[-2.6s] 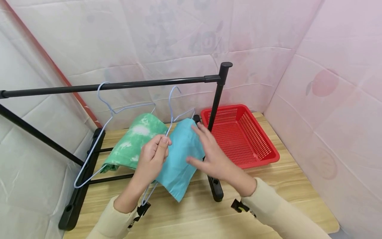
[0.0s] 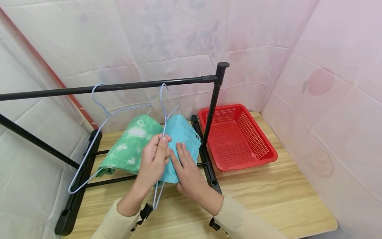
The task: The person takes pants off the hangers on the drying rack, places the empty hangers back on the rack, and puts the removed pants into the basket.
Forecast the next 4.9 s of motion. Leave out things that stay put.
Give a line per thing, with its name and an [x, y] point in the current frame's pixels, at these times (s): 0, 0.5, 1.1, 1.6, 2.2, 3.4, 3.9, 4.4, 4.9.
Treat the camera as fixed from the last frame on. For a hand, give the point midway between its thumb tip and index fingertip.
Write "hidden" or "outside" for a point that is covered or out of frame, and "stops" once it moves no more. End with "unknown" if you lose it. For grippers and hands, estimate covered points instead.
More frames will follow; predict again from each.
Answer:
light blue wire hanger: [165, 124] [163, 122] [165, 123] [165, 124] [164, 126] [163, 126] [163, 126] [159, 126] [158, 128]
left hand: [173, 141] [172, 140] [174, 143] [173, 143] [171, 144] [170, 144] [170, 144] [165, 143] [164, 145]
right hand: [183, 166] [185, 161] [185, 160] [186, 159] [186, 157] [188, 151] [192, 148] [193, 147] [198, 143]

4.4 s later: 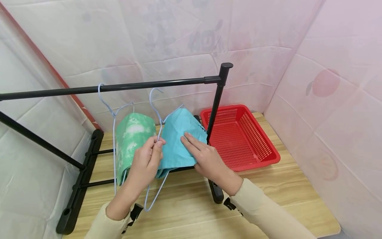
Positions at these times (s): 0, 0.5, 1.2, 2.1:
turquoise folded pants: [180, 139] [178, 141] [179, 145] [195, 155]
right hand: [195, 148] [200, 144] [206, 141] [217, 139]

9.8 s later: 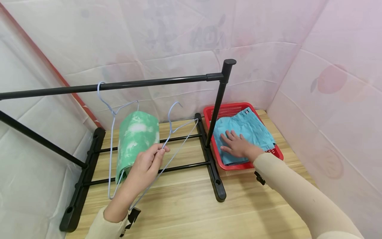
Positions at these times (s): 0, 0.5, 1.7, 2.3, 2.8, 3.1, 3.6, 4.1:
right hand: [228, 142] [226, 147] [237, 147] [228, 142] [227, 143] [230, 140] [236, 137] [233, 136]

